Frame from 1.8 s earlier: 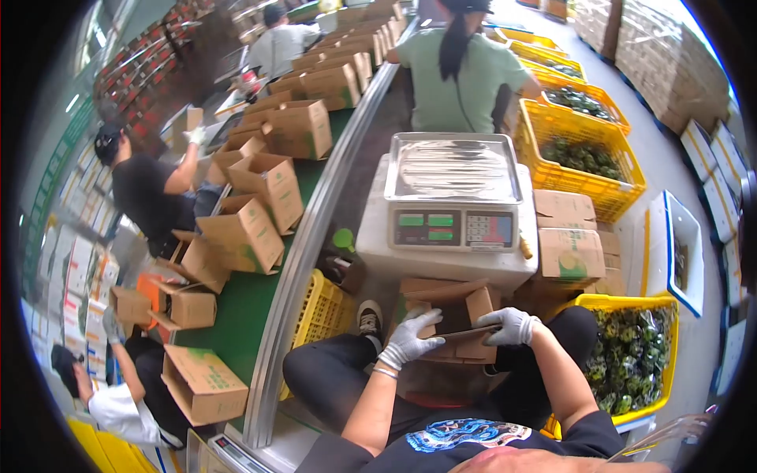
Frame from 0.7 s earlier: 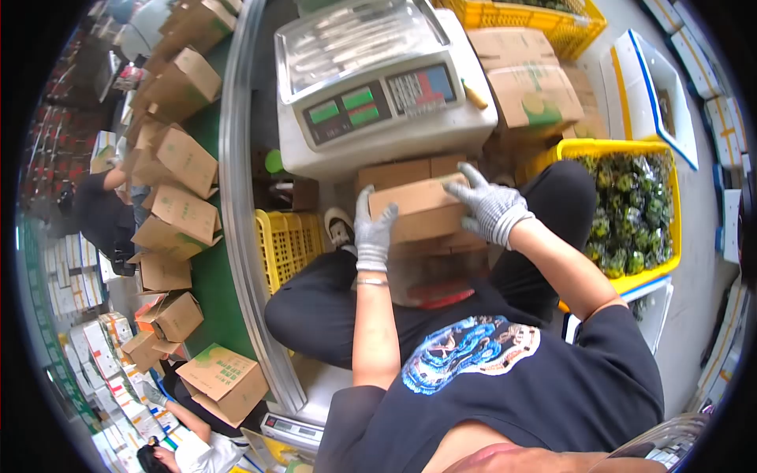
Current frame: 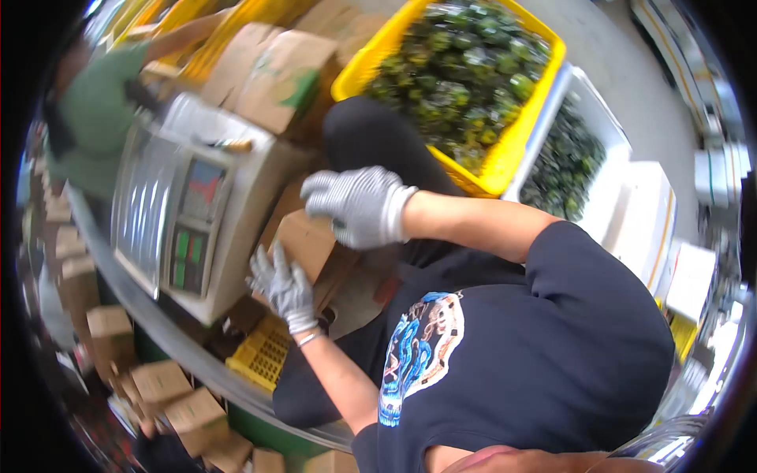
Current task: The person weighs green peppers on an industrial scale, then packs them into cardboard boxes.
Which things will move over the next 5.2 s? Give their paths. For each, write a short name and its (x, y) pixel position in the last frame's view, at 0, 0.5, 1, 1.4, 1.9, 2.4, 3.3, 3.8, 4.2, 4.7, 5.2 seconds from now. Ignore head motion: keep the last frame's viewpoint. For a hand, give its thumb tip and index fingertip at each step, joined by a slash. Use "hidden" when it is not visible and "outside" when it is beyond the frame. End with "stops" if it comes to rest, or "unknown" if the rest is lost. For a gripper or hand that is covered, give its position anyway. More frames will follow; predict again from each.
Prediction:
printed cardboard box: (303, 246) (336, 236) (463, 52) (511, 101) (513, 119) (485, 95) (500, 107) (475, 88) (483, 84) (482, 94) (498, 104)
handful of wrapped green fruit: hidden hidden hidden (540, 191) (564, 137) (468, 94) hidden hidden hidden hidden hidden
handful of wrapped green fruit: hidden hidden hidden hidden hidden hidden (561, 160) (455, 81) (458, 76) (469, 72) (493, 99)
handful of wrapped green fruit: hidden hidden hidden hidden hidden hidden hidden hidden hidden (557, 178) (613, 101)
left hand: (291, 266)/(273, 243) (316, 270)/(269, 237) (361, 98)/(340, 71) (447, 92)/(443, 87) (455, 108)/(461, 101) (411, 98)/(416, 90) (427, 97)/(434, 91) (402, 97)/(409, 89) (409, 93)/(415, 85) (402, 98)/(419, 92) (423, 105)/(439, 96)
right hand: (346, 222)/(324, 212) (532, 191)/(535, 171) (527, 207)/(527, 197) (548, 202)/(546, 196) (561, 123)/(553, 103) (533, 190)/(537, 177) (565, 151)/(566, 155) (575, 149)/(580, 137) (542, 216)/(547, 184) (554, 193)/(557, 169) (619, 128)/(623, 80)

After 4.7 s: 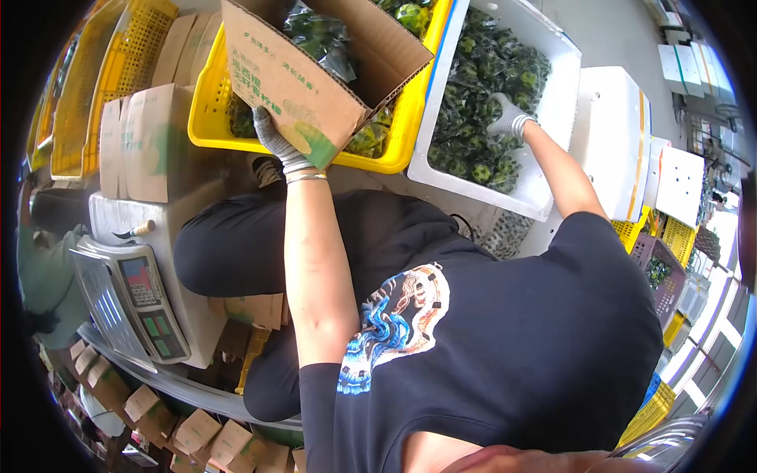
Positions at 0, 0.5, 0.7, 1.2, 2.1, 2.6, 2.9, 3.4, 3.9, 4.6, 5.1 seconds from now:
printed cardboard box: (322, 73) (346, 77) (306, 80) (224, 131) (79, 260) (96, 352) (103, 352) stops
handful of wrapped green fruit: (319, 38) (357, 59) hidden hidden hidden hidden hidden hidden hidden hidden hidden
handful of wrapped green fruit: (487, 115) (497, 25) (316, 55) (204, 137) hidden (98, 384) (109, 392) stops
wrapped green fruit: hidden hidden hidden hidden hidden hidden hidden hidden (105, 364) (94, 297) (193, 115)
left hand: (247, 116)/(270, 91) (268, 114)/(292, 85) (240, 134)/(263, 90) (213, 169)/(220, 129) (130, 331)/(106, 291) (120, 420)/(109, 403) (125, 413)/(116, 390) (139, 415)/(130, 401) (131, 408)/(122, 402) (119, 394)/(114, 394) (129, 399)/(129, 401)
right hand: (490, 131)/(489, 100) (535, 66)/outside (405, 86)/outside (276, 180)/(207, 182) (181, 271)/(147, 264) (108, 293)/(82, 292) (109, 318)/(74, 300) unknown

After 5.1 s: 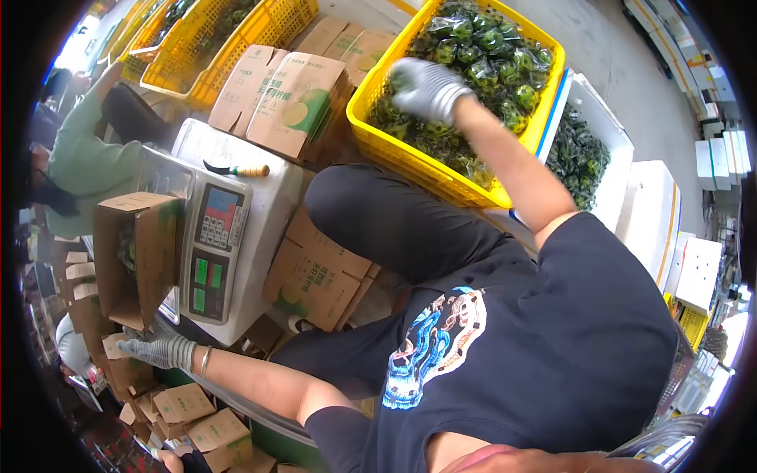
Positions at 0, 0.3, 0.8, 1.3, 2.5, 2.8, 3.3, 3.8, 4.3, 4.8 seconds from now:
wrapped green fruit: hidden (453, 110) (186, 212) (142, 363) (261, 371) (261, 371) (314, 281) (186, 349) (127, 323) (122, 287)
wrapped green fruit: hidden hidden hidden hidden hidden (120, 257) (231, 289) (312, 274) (321, 272) (321, 272)
left hand: (131, 327)/(125, 331) (128, 343)/(125, 333) (132, 333)/(124, 320) (125, 346)/(114, 338) (131, 348)/(119, 338) (140, 358)/(133, 352) (329, 283)/(323, 271) (194, 359)/(176, 342) (122, 349)/(102, 349) (142, 338)/(112, 332)
right hand: (398, 98)/(394, 83) (458, 124)/(453, 103) (260, 160)/(214, 95) (164, 301)/(132, 294) (167, 316)/(144, 306) (118, 251)/(115, 232) (203, 253)/(200, 263) (294, 262)/(293, 253) (275, 279)/(259, 255) (172, 244)/(166, 228)

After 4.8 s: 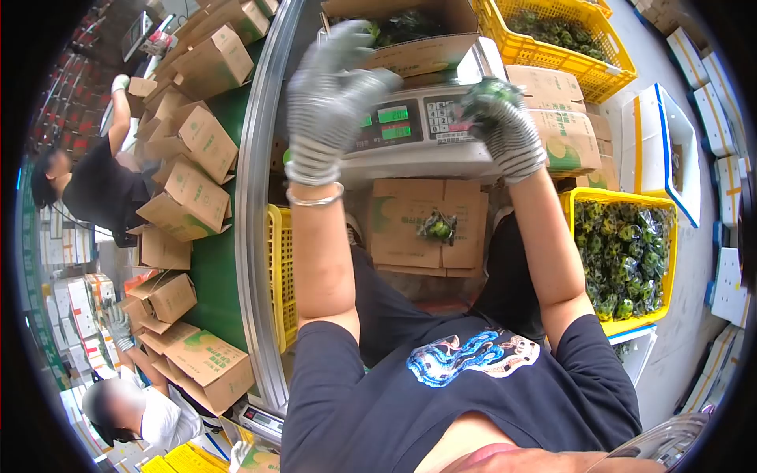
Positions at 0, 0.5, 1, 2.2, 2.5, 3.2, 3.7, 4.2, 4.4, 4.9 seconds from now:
printed cardboard box: (402, 38) (402, 38) (402, 38) (394, 22) (391, 23) (383, 23) (395, 24) (405, 34) (405, 34) (394, 24)
handful of wrapped green fruit: (405, 26) (405, 26) (405, 26) (390, 13) (392, 11) hidden hidden hidden hidden hidden
wrapped green fruit: (491, 99) outside (431, 22) hidden hidden hidden hidden hidden hidden hidden
left hand: (390, 82)/(371, 35) (332, 57)/(319, 38) (301, 71)/(287, 53) (337, 11)/(349, 3) (365, 15)/(372, 15) (351, 15)/(335, 5) (358, 23)/(364, 24) (264, 38)/(279, 29) (258, 43)/(270, 33) (341, 35)/(343, 28)
right hand: (483, 99)/(481, 83) (507, 6)/outside (493, 50)/(515, 31) (448, 13)/outside (434, 34)/(416, 14) (347, 31)/(348, 29) (435, 47)/(422, 18) (497, 56)/(501, 8) (485, 61)/(486, 9) (443, 75)/(432, 55)

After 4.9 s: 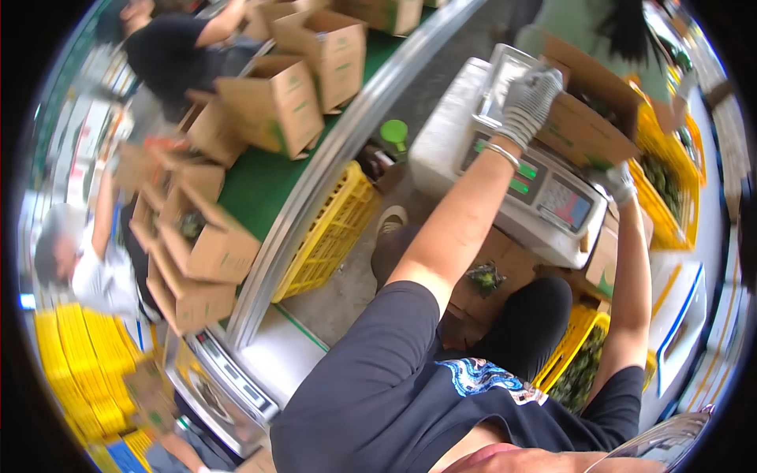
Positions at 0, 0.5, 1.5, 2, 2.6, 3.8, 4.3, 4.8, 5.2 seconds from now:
printed cardboard box: (585, 106) (323, 159) (254, 140) (283, 102) (309, 76) stops
printed cardboard box: (491, 274) (491, 274) (491, 274) (491, 274) (491, 274) (470, 263) (490, 261) (495, 250) (488, 267)
printed cardboard box: (272, 104) (272, 104) (285, 87) (307, 55) (318, 26) hidden hidden hidden hidden
handful of wrapped green fruit: hidden (329, 151) (237, 135) (264, 91) (290, 64) hidden hidden hidden hidden
wrapped green fruit: (484, 278) (484, 278) (484, 278) (484, 278) (484, 278) (593, 416) hidden hidden hidden
left hand: (543, 78)/(546, 73) (232, 142)/(218, 130) (286, 183)/(246, 169) (308, 144)/(264, 131) (347, 126)/(302, 115) (425, 246)/(425, 239) (433, 270)/(441, 256) (431, 252)/(430, 234) (446, 271)/(441, 248)
right hand: (586, 170)/(587, 148) (353, 229)/(370, 169) (302, 93)/(294, 76) (348, 43)/(347, 18) (387, 180)/(386, 145) (610, 414)/(607, 403) (561, 445)/(568, 441) (564, 279)/(590, 260) (550, 271)/(560, 261)

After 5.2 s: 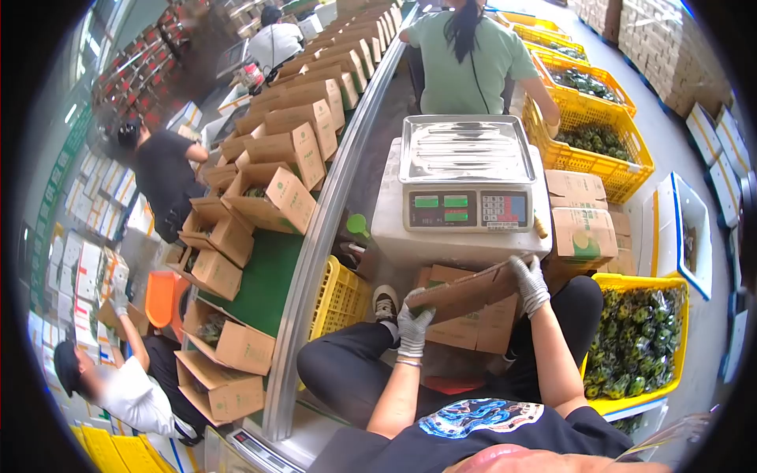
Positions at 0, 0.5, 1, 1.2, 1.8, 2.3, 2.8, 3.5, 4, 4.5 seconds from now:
printed cardboard box: (466, 292) (447, 312) (436, 307) (434, 304) (465, 295) (486, 294) (488, 293) (541, 306) (544, 314) (570, 316)
left hand: (431, 309)/(421, 294) (454, 313)/(449, 309) (453, 300)/(428, 282) (451, 300)/(418, 275) (442, 292)/(424, 272) (443, 295)/(424, 274) (449, 298)/(425, 274) (483, 332)/(485, 283) (465, 307)/(459, 284) (489, 324)/(503, 317)
right hand: (512, 263)/(521, 254) (476, 295)/(501, 264) (476, 310)/(481, 295) (477, 307)/(470, 273) (483, 303)/(502, 275) (483, 302)/(512, 275) (484, 304)/(506, 281) (618, 331)/(636, 323) (595, 362)/(612, 354) (592, 361)/(602, 349)

